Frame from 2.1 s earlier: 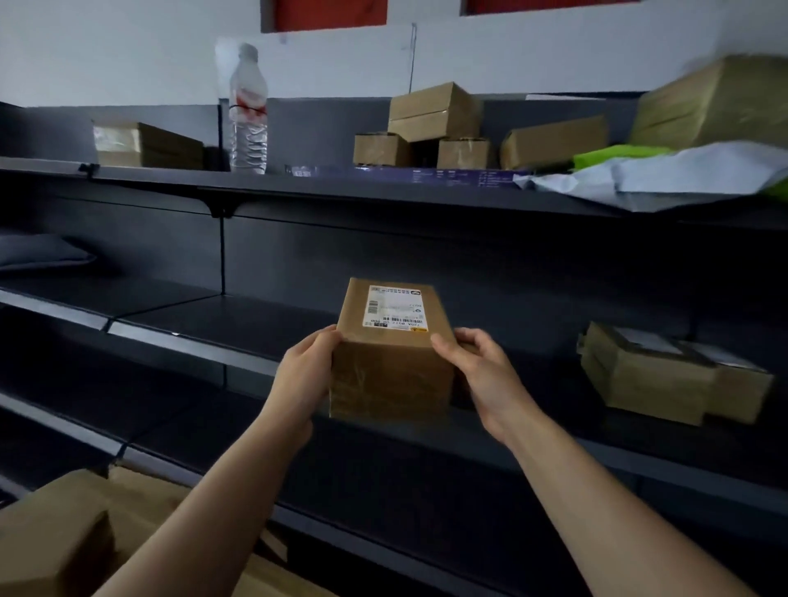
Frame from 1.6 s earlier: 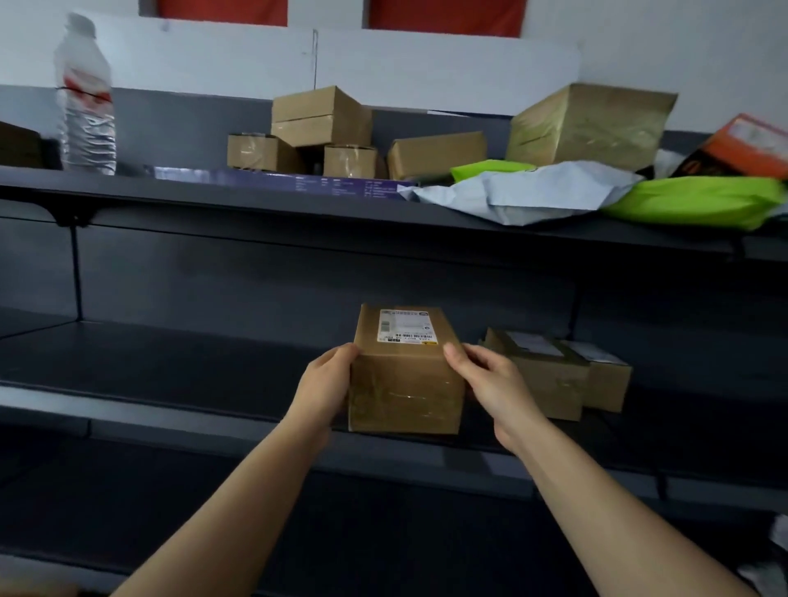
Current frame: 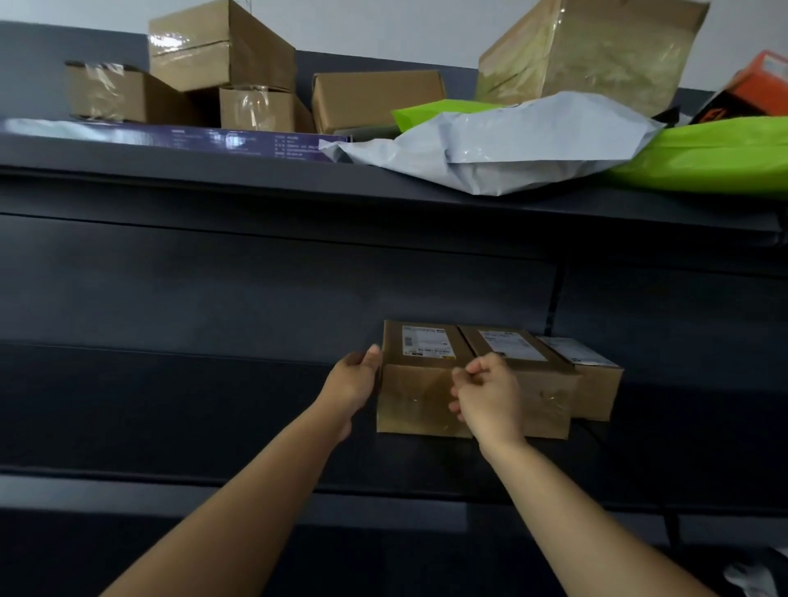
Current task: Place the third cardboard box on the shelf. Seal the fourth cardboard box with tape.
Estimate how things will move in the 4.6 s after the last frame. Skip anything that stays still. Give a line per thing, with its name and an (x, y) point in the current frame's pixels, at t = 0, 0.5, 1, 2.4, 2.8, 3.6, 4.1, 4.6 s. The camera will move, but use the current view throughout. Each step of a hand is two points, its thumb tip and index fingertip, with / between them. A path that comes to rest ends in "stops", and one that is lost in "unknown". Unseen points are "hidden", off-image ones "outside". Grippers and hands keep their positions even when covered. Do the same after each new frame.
left hand: (374, 344)/(374, 354) (243, 359)/(263, 375) outside unknown
right hand: (456, 367)/(462, 369) (321, 383)/(328, 387) (85, 446)/(90, 454) outside outside outside unknown

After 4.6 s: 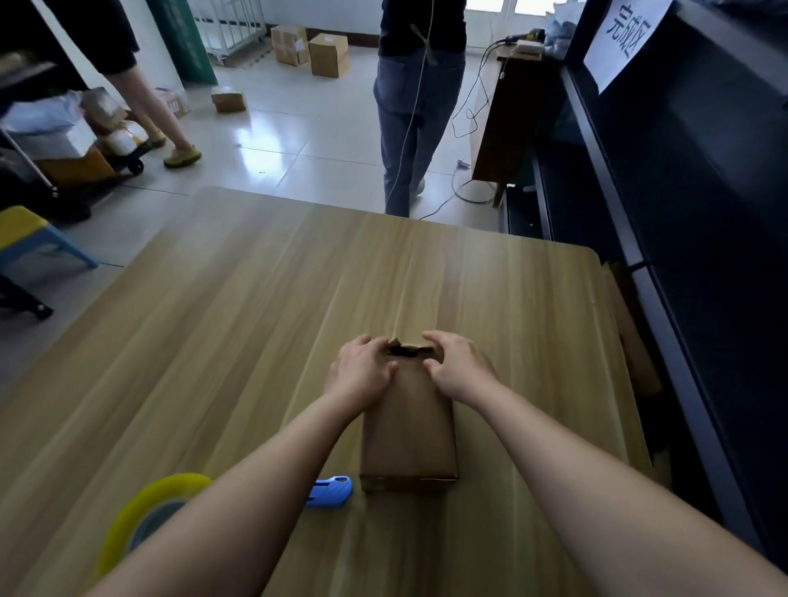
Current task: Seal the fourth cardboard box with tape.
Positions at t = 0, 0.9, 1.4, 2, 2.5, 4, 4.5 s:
plain cardboard box with torn edge: (409, 421) (411, 417) (409, 419) (405, 419) (406, 420) (392, 434) (392, 434)
left hand: (395, 360)/(384, 335) (393, 359)/(393, 341) (395, 363)/(397, 347) (399, 372)/(392, 369) (387, 349)/(374, 347) (309, 342)/(305, 350) (188, 442)/(187, 445)
right hand: (425, 358)/(424, 330) (417, 341)/(409, 335) (412, 349)/(410, 353) (419, 357)/(411, 344) (414, 352)/(420, 349) (341, 332)/(356, 316) (215, 443)/(215, 424)

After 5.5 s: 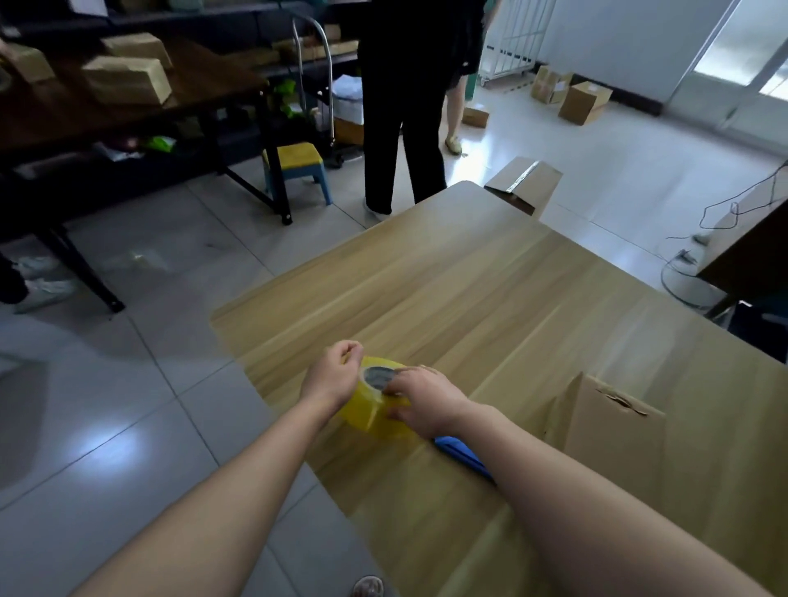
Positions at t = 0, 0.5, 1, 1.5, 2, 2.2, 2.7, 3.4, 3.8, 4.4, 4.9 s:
yellow packing tape roll: (376, 396) (451, 374) (510, 372) (540, 376) (567, 399) (571, 401) (605, 341) (728, 379) outside outside (764, 456)
left hand: (358, 345)/(360, 348) (442, 358)/(435, 344) (477, 322)/(478, 327) (492, 304)/(505, 311) (512, 335)/(529, 336) (528, 327)/(542, 331) (553, 283)/(550, 290) (613, 299)/(608, 311) (642, 301)/(639, 312) (595, 345)/(592, 355) (571, 365)/(568, 374)
right hand: (382, 407)/(379, 387) (440, 335)/(445, 356) (482, 344)/(482, 342) (509, 356)/(530, 316) (546, 378)/(536, 333) (555, 376)/(544, 338) (554, 346)/(554, 334) (646, 370)/(690, 325) (743, 425)/(762, 376) (763, 439)/outside (725, 440)/(728, 414)

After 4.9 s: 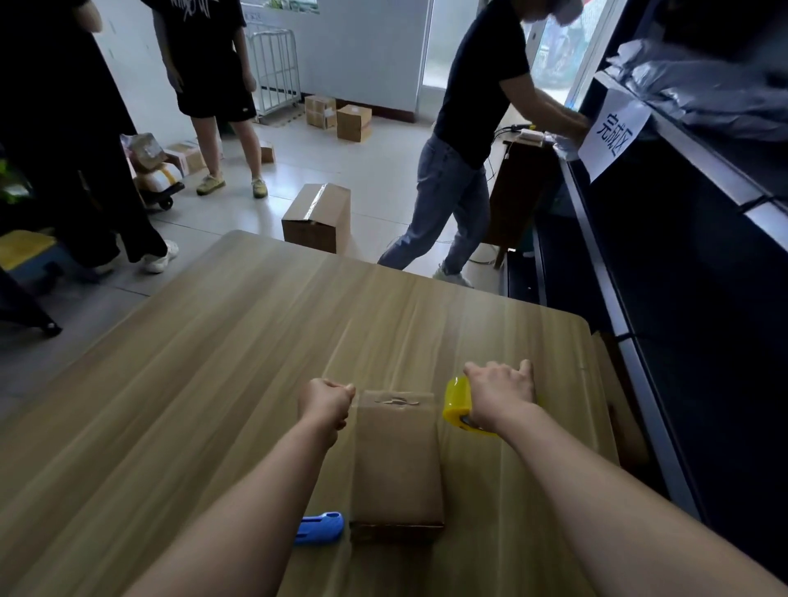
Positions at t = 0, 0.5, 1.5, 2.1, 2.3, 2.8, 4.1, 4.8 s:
plain cardboard box with torn edge: (396, 465) (396, 465) (396, 465) (394, 464) (391, 464) (375, 454) (353, 391) (350, 389)
yellow packing tape roll: (480, 406) (484, 413) (485, 423) (478, 425) (478, 424) (464, 445) (433, 477) (437, 475)
left hand: (351, 388)/(349, 398) (354, 396)/(350, 403) (356, 400)/(354, 407) (359, 394)/(358, 411) (357, 394)/(354, 419) (371, 378)/(335, 365) (348, 426)/(350, 367) (393, 425)/(389, 413)
right hand: (469, 398)/(468, 373) (476, 394)/(465, 379) (475, 402)/(466, 386) (465, 406)/(456, 390) (465, 407)/(455, 390) (437, 436)/(454, 411) (397, 443)/(414, 432) (389, 425)/(430, 417)

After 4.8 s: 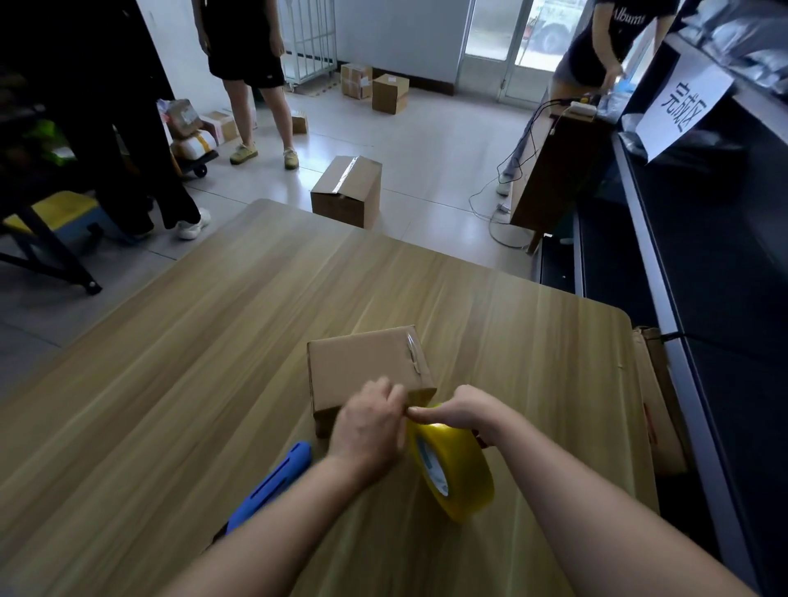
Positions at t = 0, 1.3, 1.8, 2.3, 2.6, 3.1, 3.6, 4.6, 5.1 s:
yellow packing tape roll: (452, 468) hidden hidden (384, 490) (384, 490) (384, 490) (382, 489) (386, 505) (386, 505)
blue utility knife: (265, 492) (265, 492) (265, 492) (265, 492) (285, 460) (323, 377) (400, 369) (430, 407) (440, 431)
right hand: (404, 411)/(449, 405) (283, 484)/(265, 464) (265, 474)/(253, 455) (289, 448)/(280, 436) (300, 435)/(287, 433) (311, 387)/(320, 368) (398, 393)/(414, 377) (440, 408)/(442, 403) (446, 426)/(455, 424)

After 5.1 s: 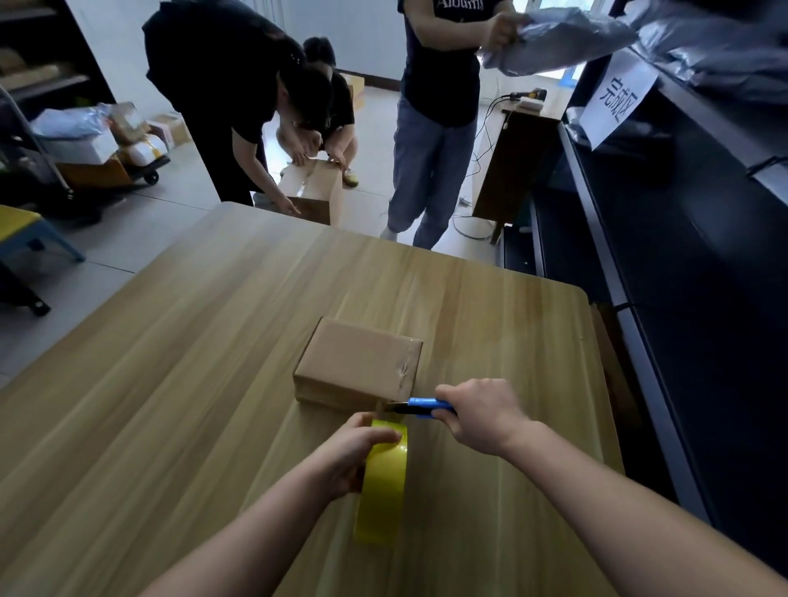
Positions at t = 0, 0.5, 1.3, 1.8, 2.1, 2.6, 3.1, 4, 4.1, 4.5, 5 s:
yellow packing tape roll: (380, 482) (382, 482) (376, 482) (368, 492) (370, 495) (369, 481) (364, 479) (343, 484) (345, 487) (309, 517) (308, 527)
blue utility knife: (425, 407) (414, 412) (388, 379) (382, 387) (394, 406) (407, 411) (393, 411) (397, 404) (393, 414) (384, 446) (382, 456)
left hand: (402, 437)/(385, 421) (401, 434)/(381, 418) (398, 440)/(383, 421) (399, 457)/(390, 430) (398, 464)/(391, 428) (394, 487)/(397, 414) (389, 449)/(384, 420) (354, 434)/(351, 439) (347, 438)/(342, 445) (295, 448)/(297, 453) (288, 451)/(288, 465)
right hand: (430, 402)/(439, 400) (426, 403)/(431, 403) (378, 410)/(403, 379) (385, 417)/(399, 399) (382, 427)/(391, 416) (392, 431)/(396, 428) (381, 434)/(383, 429) (380, 421)/(390, 413) (371, 424)/(385, 419) (370, 432)/(387, 444) (366, 462)/(384, 452)

